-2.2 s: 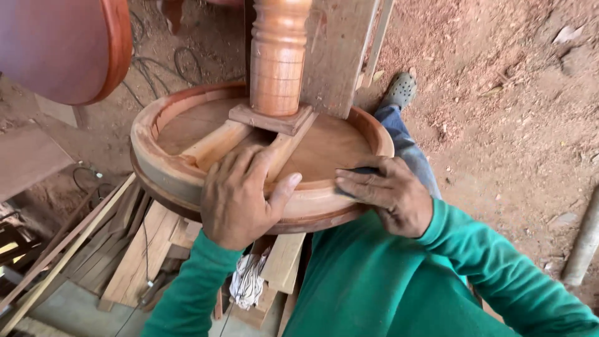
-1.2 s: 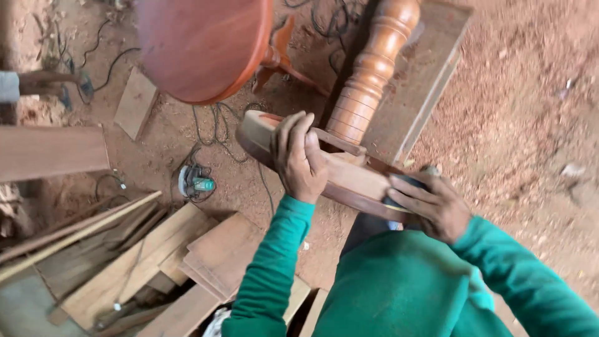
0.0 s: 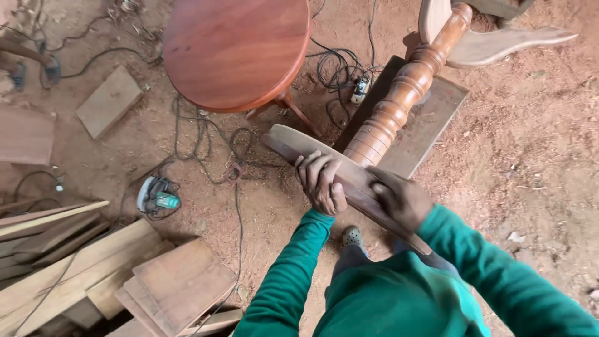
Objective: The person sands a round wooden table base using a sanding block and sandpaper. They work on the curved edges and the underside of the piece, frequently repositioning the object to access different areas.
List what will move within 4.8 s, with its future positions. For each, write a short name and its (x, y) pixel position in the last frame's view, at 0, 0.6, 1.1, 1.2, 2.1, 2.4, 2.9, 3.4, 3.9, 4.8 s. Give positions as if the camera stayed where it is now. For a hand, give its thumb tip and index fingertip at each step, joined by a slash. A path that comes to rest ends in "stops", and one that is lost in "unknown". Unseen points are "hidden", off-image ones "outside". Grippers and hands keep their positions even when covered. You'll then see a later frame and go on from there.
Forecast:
partly sanded round wooden pedestal table: (361, 154) (380, 165) (379, 170) (375, 166) (372, 153) (366, 156) (369, 142) (369, 151) (383, 161) (373, 142)
dark sandpaper block: (379, 187) (430, 186) (386, 198) (387, 196) (328, 163) (350, 173) (329, 156) (296, 144) (301, 147) (310, 151)
left hand: (341, 187)/(343, 158) (331, 189)/(306, 172) (364, 222)/(344, 205) (364, 221)/(343, 205) (363, 221)/(343, 205) (363, 220)/(343, 203) (363, 215)/(340, 198) (362, 217)/(342, 198) (375, 221)/(351, 205) (375, 219)/(356, 202)
right hand: (378, 189)/(367, 170) (442, 181)/(435, 169) (389, 203)/(388, 170) (393, 200)/(384, 170) (328, 161)/(323, 150) (351, 163)/(336, 161) (334, 151)/(328, 145) (293, 141)/(300, 139) (388, 202)/(373, 169) (314, 150)/(308, 130)

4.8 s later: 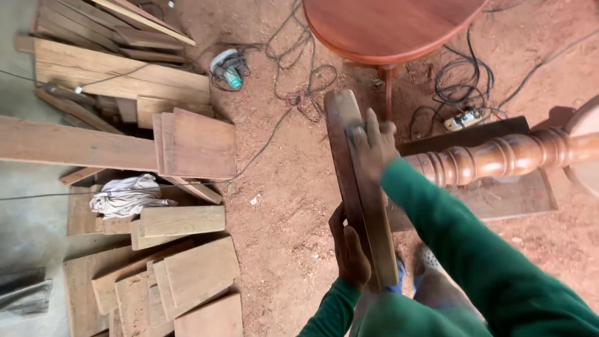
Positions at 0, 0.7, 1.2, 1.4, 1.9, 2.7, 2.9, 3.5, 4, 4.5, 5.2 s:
partly sanded round wooden pedestal table: (407, 171) (402, 173) (392, 173) (405, 172) (392, 170) (403, 175) (389, 173) (401, 172) (403, 172) (392, 170) (400, 170)
dark sandpaper block: (356, 133) (367, 184) (366, 165) (366, 159) (362, 149) (355, 132) (375, 211) (367, 159) (370, 162) (483, 226) (436, 198)
left hand: (347, 230)/(349, 204) (343, 226)/(341, 202) (345, 227)/(343, 201) (348, 229)/(349, 202) (345, 222)/(347, 197) (346, 225)/(345, 200) (346, 224)/(344, 200) (349, 226)/(346, 200) (350, 224)/(347, 199) (396, 231)/(371, 198) (500, 233)/(464, 199)
right hand: (358, 134)/(371, 114) (366, 186)/(377, 155) (364, 217)/(384, 179) (366, 164)/(374, 134) (371, 218)/(382, 181) (356, 143)/(365, 113) (372, 217)/(387, 182) (366, 163)/(377, 131) (371, 170)/(383, 140) (482, 217)/(481, 206) (455, 205)/(446, 195)

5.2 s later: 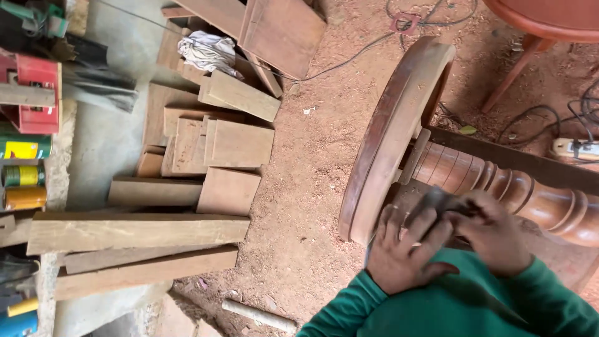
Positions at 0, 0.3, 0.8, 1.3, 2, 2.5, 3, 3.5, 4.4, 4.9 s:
partly sanded round wooden pedestal table: (426, 161) (426, 161) (435, 164) (436, 166) (438, 166) (435, 167) (437, 165) (430, 168) (430, 170) (435, 173)
dark sandpaper block: (435, 206) (389, 199) (378, 198) (388, 180) (385, 181) (380, 190) (383, 190) (383, 180) (315, 244) (296, 233)
left hand: (459, 267)/(450, 223) (401, 223)/(398, 198) (392, 217)/(387, 193) (401, 196)/(399, 171) (404, 199)/(396, 172) (390, 209)/(394, 185) (391, 208)/(396, 183) (404, 201)/(400, 173) (323, 257)/(316, 238) unknown
right hand: (451, 222)/(450, 209) (418, 210)/(409, 194) (457, 200)/(473, 156) (460, 200)/(478, 157) (464, 197)/(479, 161) (461, 198)/(479, 158) (462, 198)/(480, 159) (463, 199)/(479, 160) (424, 221)/(436, 183) (426, 150)/(427, 92)

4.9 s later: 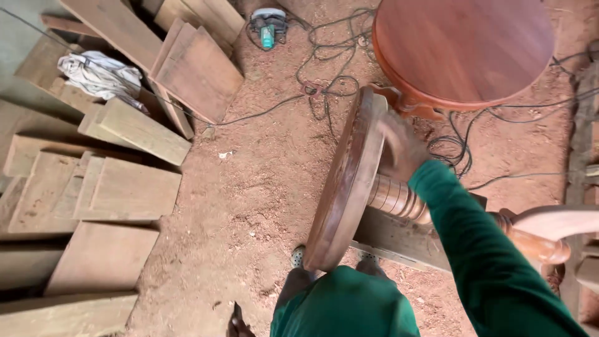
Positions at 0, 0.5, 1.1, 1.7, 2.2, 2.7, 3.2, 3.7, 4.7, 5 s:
partly sanded round wooden pedestal table: (384, 192) (386, 190) (386, 190) (386, 190) (386, 190) (386, 190) (386, 190) (386, 190) (372, 187) (368, 189)
dark sandpaper block: (249, 276) (218, 279) (257, 264) (271, 220) (280, 235) (281, 236) (279, 228) (350, 203) (380, 189) (367, 184)
right hand: (378, 171)/(379, 122) (349, 253)/(342, 234) (384, 153)/(375, 143) (343, 264)/(362, 234) (360, 184)/(381, 156) (381, 116)/(378, 102) (355, 241)/(349, 215) (378, 181)/(382, 162) (392, 213)/(411, 180) (393, 213)/(408, 180)

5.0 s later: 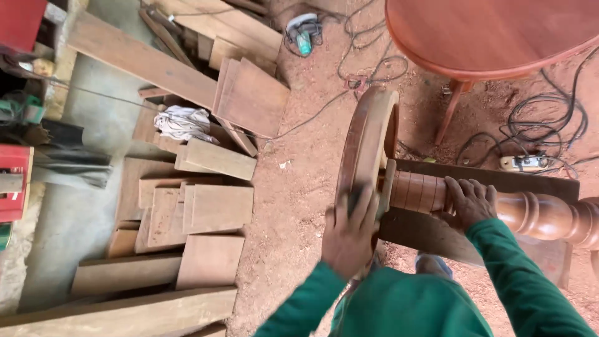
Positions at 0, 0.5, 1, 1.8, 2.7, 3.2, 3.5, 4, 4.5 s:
partly sanded round wooden pedestal table: (402, 190) (391, 198) (385, 201) (396, 211) (399, 235) (417, 220) (413, 218) (415, 215) (412, 213)
dark sandpaper block: (360, 201) (324, 225) (328, 223) (326, 228) (340, 251) (453, 278) (462, 301) (464, 277) (453, 271)
left hand: (381, 223)/(374, 193) (324, 236)/(326, 215) (326, 231)/(334, 213) (326, 240)/(333, 221) (316, 261)/(336, 244) (369, 226)/(374, 185) (369, 229)/(376, 192) (369, 226)/(377, 192) (377, 238)/(373, 197)
right hand: (435, 214)/(449, 175) (373, 200)/(376, 189) (372, 196)/(383, 184) (361, 209)/(375, 178) (337, 264)/(343, 249) (473, 275)/(470, 269) (485, 301)/(481, 293) (487, 276)/(480, 269) (472, 269)/(467, 263)

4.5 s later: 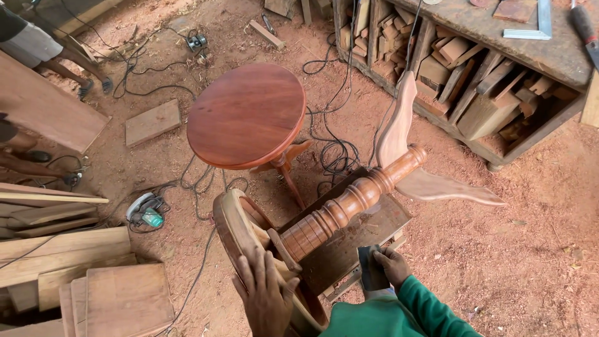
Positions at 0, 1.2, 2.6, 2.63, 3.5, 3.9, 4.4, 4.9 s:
partly sanded round wooden pedestal table: (298, 242) (294, 239) (294, 243) (294, 243) (294, 243) (294, 243) (294, 243) (283, 229)
dark sandpaper block: (372, 268) (367, 264) (265, 324) (265, 325) (243, 324) outside outside (241, 302)
left hand: (295, 279)/(268, 255) (294, 261)/(264, 243) (268, 336)/outside (268, 336)/outside (247, 336)/outside outside outside (247, 303)/(255, 298)
right hand: (376, 254)/(372, 254) (370, 250)/(366, 249) (262, 256)/(251, 224) (261, 253)/(250, 221) (269, 247)/(247, 230) (315, 313)/(294, 296) (314, 256)/(307, 247) (355, 156)/(350, 140)

